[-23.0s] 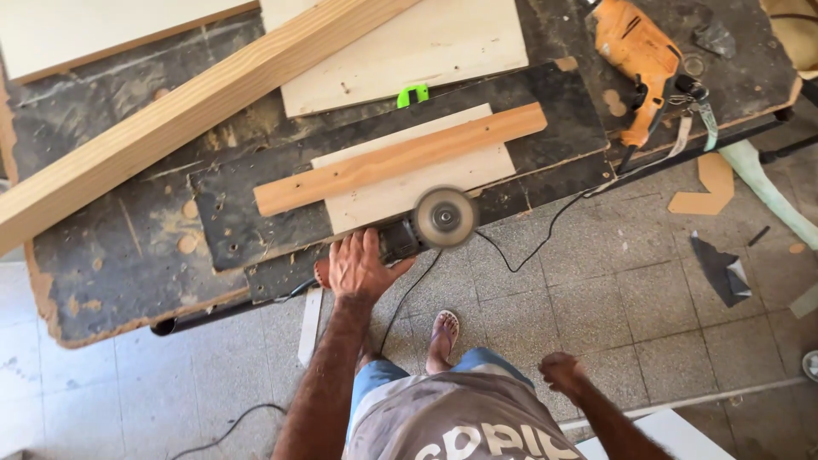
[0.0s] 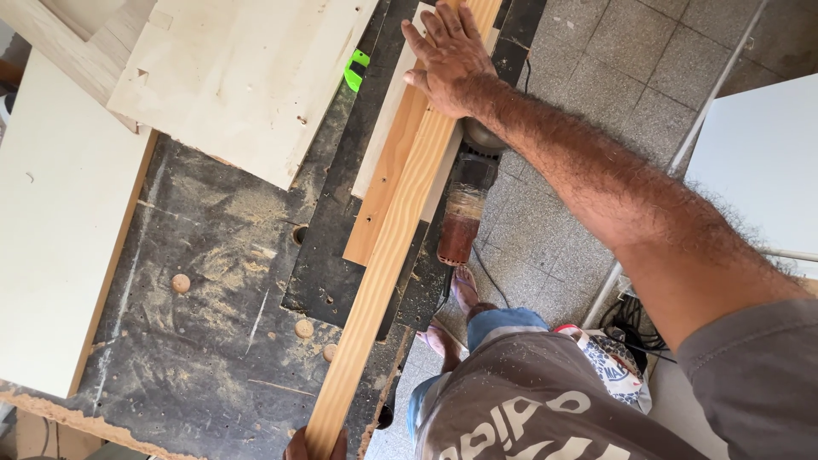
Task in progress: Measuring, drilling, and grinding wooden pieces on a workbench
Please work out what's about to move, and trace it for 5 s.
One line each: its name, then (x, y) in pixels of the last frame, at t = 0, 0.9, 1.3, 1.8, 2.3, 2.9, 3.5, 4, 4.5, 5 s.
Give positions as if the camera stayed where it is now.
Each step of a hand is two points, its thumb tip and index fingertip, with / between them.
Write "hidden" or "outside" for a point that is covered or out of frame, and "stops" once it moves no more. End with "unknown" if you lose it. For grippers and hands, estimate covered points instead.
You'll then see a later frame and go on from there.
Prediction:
left hand: (345, 431)/(312, 428) (360, 397)/(321, 396) (363, 378)/(322, 380) (368, 368)/(328, 374) (367, 370)/(326, 374) (370, 360)/(328, 359) (378, 343)/(336, 344) (346, 421)/(300, 410) (346, 420)/(309, 425) (355, 405)/(310, 409)
right hand: (403, 75)/(402, 22) (416, 35)/outside (420, 23)/outside (423, 10)/outside (440, 43)/(473, 41) (432, 108)/(457, 44) (441, 89)/(464, 24) (440, 87)/(464, 19) (442, 81)/(463, 20) (450, 59)/outside

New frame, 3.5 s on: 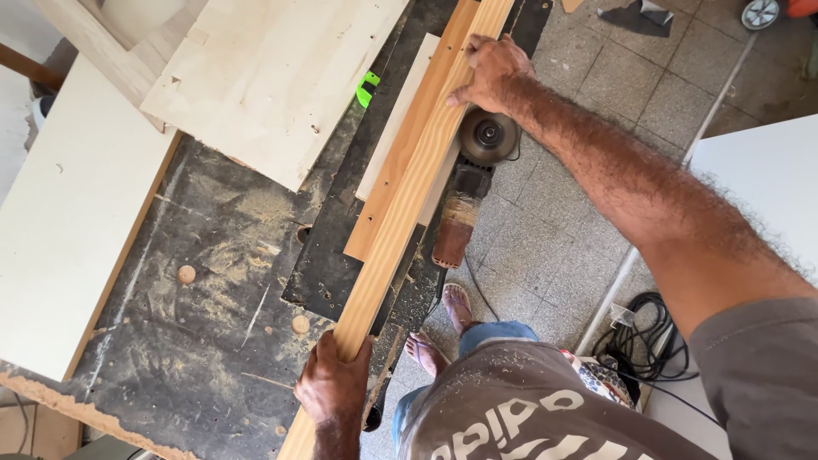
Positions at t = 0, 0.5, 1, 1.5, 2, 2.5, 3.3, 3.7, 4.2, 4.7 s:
left hand: (373, 336)/(332, 334) (337, 412)/(293, 398) (336, 415)/(299, 418) (346, 396)/(302, 398) (355, 366)/(318, 373) (367, 347)/(323, 346) (330, 424)/(298, 416) (340, 401)/(301, 393) (361, 359)/(321, 353) (370, 340)/(331, 332)
right hand: (443, 104)/(466, 50) (443, 103)/(466, 46) (445, 97)/(466, 46) (453, 79)/(474, 25) (461, 54)/(487, 2) (451, 70)/(474, 26) (434, 116)/(458, 55) (442, 96)/(466, 39) (458, 55)/(486, 11) (457, 54)/(480, 25)

